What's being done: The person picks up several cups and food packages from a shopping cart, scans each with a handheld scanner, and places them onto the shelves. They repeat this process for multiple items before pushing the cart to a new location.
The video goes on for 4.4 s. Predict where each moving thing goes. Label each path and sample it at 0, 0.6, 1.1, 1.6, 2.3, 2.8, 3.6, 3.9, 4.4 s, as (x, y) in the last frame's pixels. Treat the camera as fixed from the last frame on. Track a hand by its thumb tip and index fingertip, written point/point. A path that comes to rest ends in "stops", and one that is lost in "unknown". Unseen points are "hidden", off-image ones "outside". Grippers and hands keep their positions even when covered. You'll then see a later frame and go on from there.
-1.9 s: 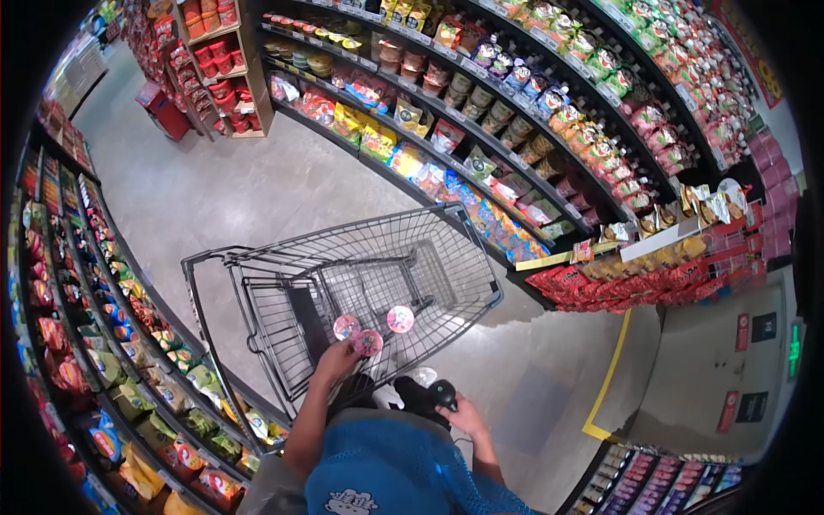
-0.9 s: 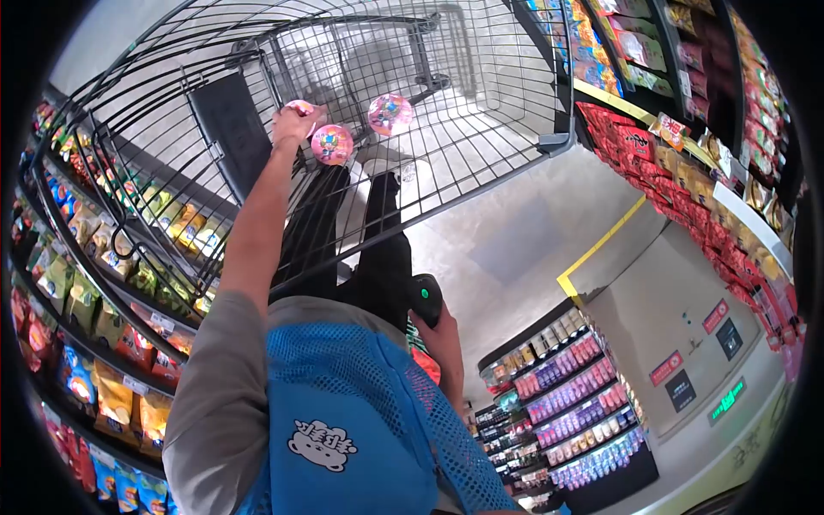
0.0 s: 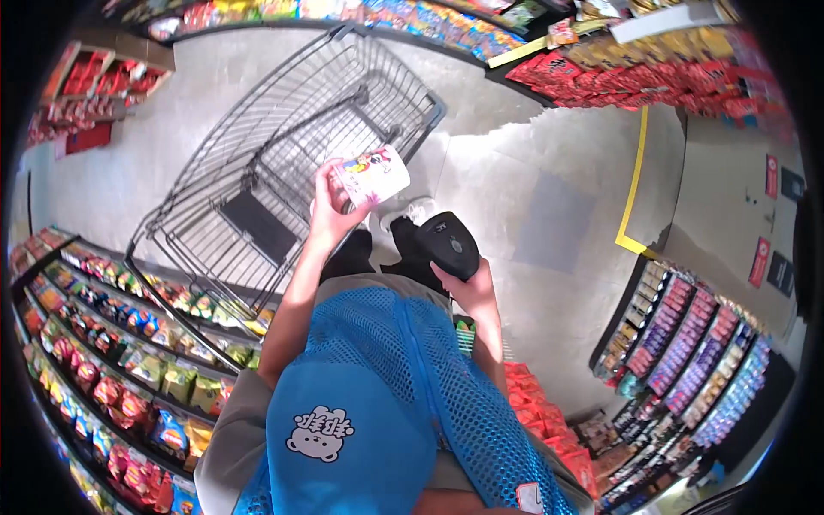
pink cartoon snack cup: (372, 176) (562, 227) (617, 186) (617, 77) outside outside outside outside outside
black handheld barcode scanner: (448, 245) (602, 250) (642, 200) (650, 96) (631, 92) (622, 115) (611, 122) (606, 126) (605, 136)
left hand: (372, 206)/(341, 159) (557, 256)/(575, 201) (616, 210)/(634, 145) (618, 65)/(611, 62) outside outside outside outside outside
right hand: (434, 268)/(438, 251) (592, 257)/(583, 247) (632, 204)/(625, 195) (636, 93)/(639, 86) (625, 94)/(629, 90) (617, 118)/(619, 115) (608, 124)/(608, 125) (602, 129)/(604, 126) (603, 143)/(603, 143)

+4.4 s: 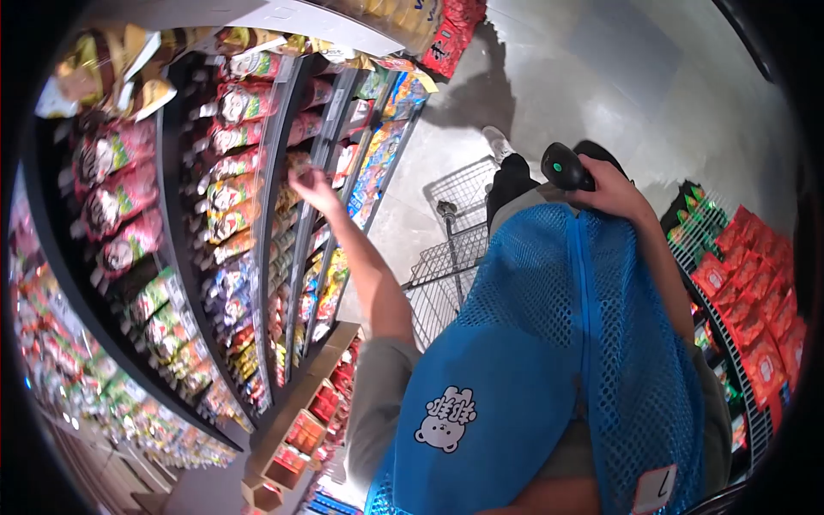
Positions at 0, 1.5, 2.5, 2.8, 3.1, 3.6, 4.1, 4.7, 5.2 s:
pink cartoon snack cup: hidden (537, 308) (537, 308) (537, 308) (538, 305) (511, 343) (579, 329) (637, 284) (629, 286)
black handheld barcode scanner: (565, 169) (669, 262) (644, 274) (628, 277) (625, 282) (597, 299) (654, 331) (704, 290) (678, 252)
left hand: (316, 166)/(297, 167) (548, 337)/(540, 330) (561, 343)/(547, 335) (530, 346)/(519, 340) (538, 307)/(529, 319) (520, 353)/(506, 361) (599, 349)/(571, 366) (656, 308)/(640, 308) (650, 314)/(623, 311)
right hand: (573, 194)/(573, 172) (665, 273)/(667, 269) (643, 286)/(649, 277) (628, 288)/(634, 282) (625, 292)/(631, 286) (601, 311)/(606, 305) (659, 345)/(652, 328) (703, 308)/(701, 286) (675, 276)/(668, 257)

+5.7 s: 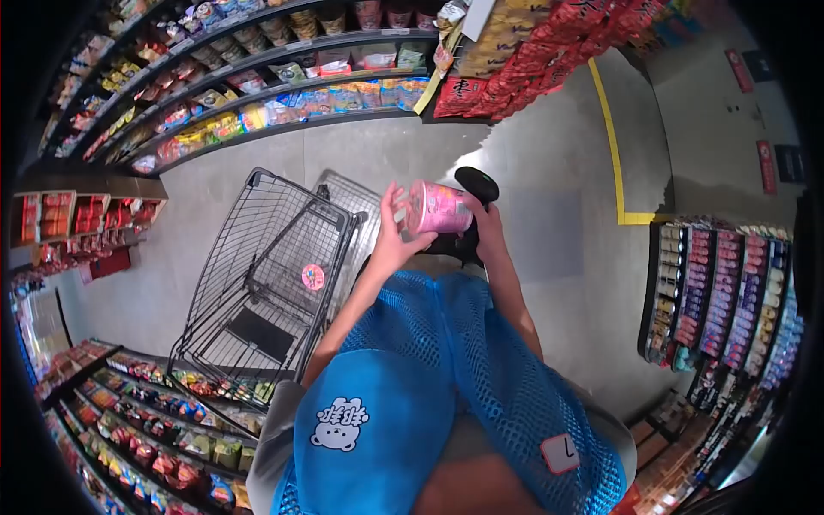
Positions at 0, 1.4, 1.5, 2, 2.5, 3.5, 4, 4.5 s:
pink cartoon snack cup: (440, 209) (436, 68) (425, 66) (401, 56) (402, 61) (406, 16) (412, 8) (401, 20)
black handheld barcode scanner: (476, 185) (467, 70) (455, 85) (429, 77) (432, 63) (482, 123) (460, 156) (441, 160)
left hand: (432, 238)/(399, 189) (428, 68)/(414, 51) (416, 61)/(405, 51) (392, 51)/(385, 39) (392, 59)/(384, 43) (415, 28)/(404, 9) (418, 15)/outside (398, 10)/(390, 9)
right hand: (466, 200)/(463, 198) (468, 57)/(444, 69) (455, 59)/(430, 72) (431, 45)/(408, 59) (431, 52)/(413, 62) (463, 128)/(473, 129) (452, 158)/(464, 165) (432, 169)/(447, 172)

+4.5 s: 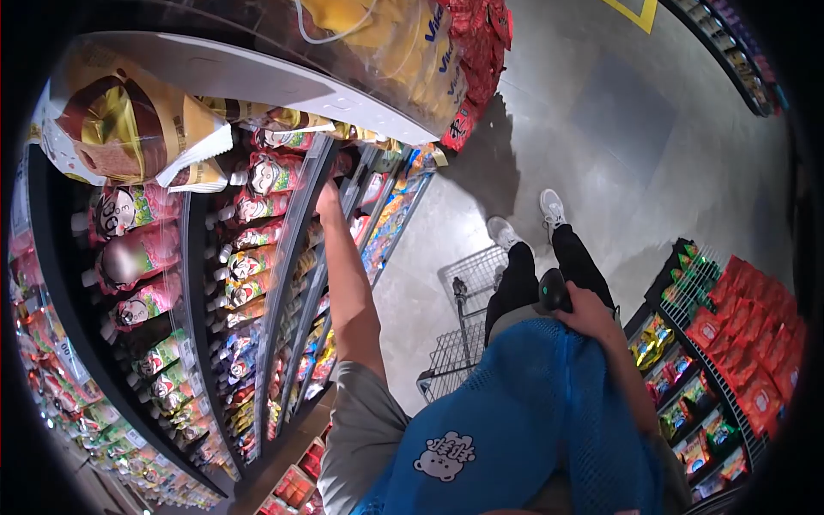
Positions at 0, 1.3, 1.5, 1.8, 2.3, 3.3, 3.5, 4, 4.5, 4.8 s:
black handheld barcode scanner: (554, 291) (626, 326) (636, 316) (644, 342) (645, 376) (569, 373) (541, 371) (524, 345) (507, 339) (505, 335)
left hand: (326, 167)/(318, 169) (557, 407)/(545, 411) (555, 405)/(543, 408) (561, 411)/(546, 411) (567, 421)/(551, 418) (581, 376)/(588, 365) (555, 375)/(541, 371) (540, 353)/(527, 348) (521, 343)/(506, 343) (517, 339)/(505, 340)
right hand: (556, 314)/(567, 295) (635, 342)/(632, 317) (643, 334)/(642, 311) (648, 355)/(648, 338) (650, 388)/(653, 371) (599, 387)/(581, 372) (569, 355)/(553, 342) (368, 208)/(363, 184) (321, 162)/(313, 148) (313, 171)/(303, 151)

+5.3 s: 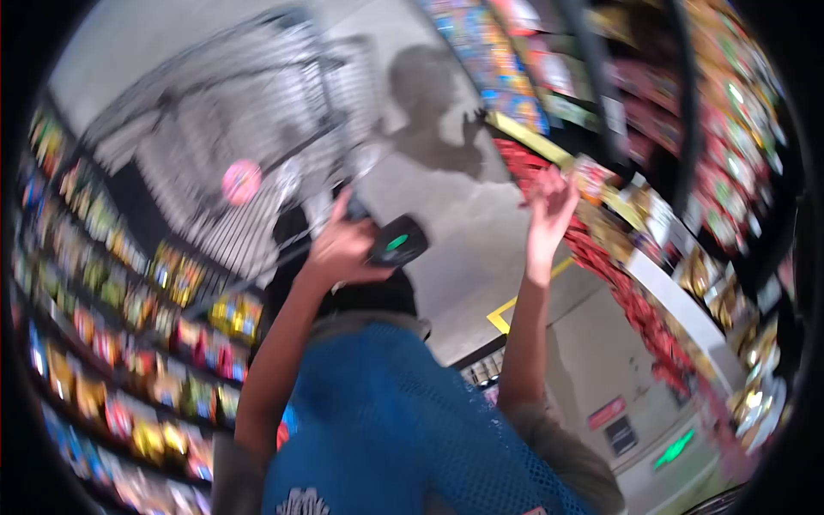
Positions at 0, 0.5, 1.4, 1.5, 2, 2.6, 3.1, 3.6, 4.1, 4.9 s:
pink cartoon snack cup: (241, 182) (241, 182) (196, 284) (220, 347) (292, 405) (342, 448) (367, 420) (460, 390) (528, 377) (577, 311)
black handheld barcode scanner: (398, 242) (384, 310) (283, 407) (290, 430) (331, 450) (388, 445) (424, 429) (506, 403) (550, 384) (588, 330)
left hand: (387, 269)/(387, 244) (286, 314)/(293, 286) (191, 325)/(174, 276) (212, 389)/(197, 341) (276, 434)/(287, 400) (314, 477)/(354, 479) (344, 458)/(368, 422) (473, 421)/(463, 376) (535, 406)/(546, 362) (592, 330)/(580, 307)
right hand: (530, 192)/(567, 174) (340, 330)/(361, 308) (268, 419)/(276, 409) (276, 441)/(281, 428) (312, 458)/(318, 447) (375, 455)/(376, 434) (391, 436)/(406, 420) (470, 413)/(489, 399) (534, 397)/(533, 381) (577, 339)/(577, 319)

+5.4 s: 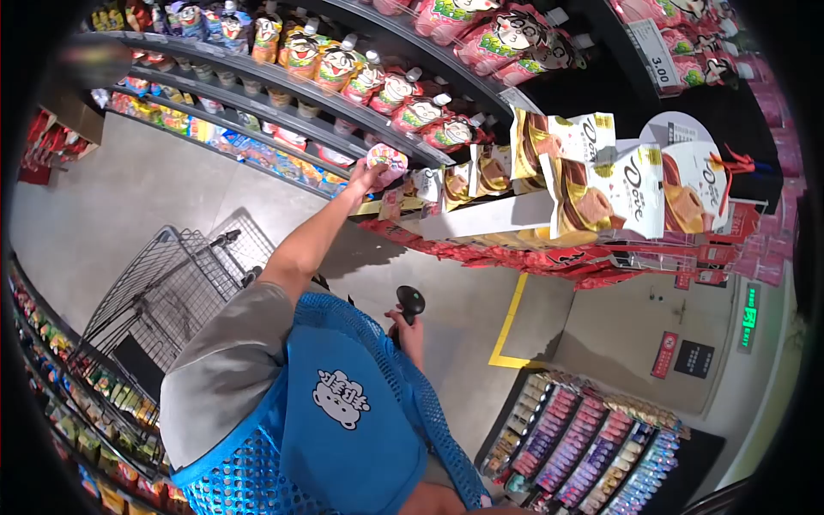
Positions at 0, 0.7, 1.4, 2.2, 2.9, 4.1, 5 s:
black handheld barcode scanner: (409, 301) (390, 299) (380, 310) (357, 329) (325, 377) (245, 431) (241, 444)
left hand: (387, 165)/(375, 161) (418, 147)/(416, 140) (429, 139)/(427, 136) (221, 288)/(220, 283) unknown
right hand: (392, 313)/(397, 305) (377, 312)/(380, 307) (364, 319)/(368, 316) (347, 346)/(352, 339) (315, 392)/(321, 385) (243, 445)/(249, 433) (241, 456)/(242, 442)

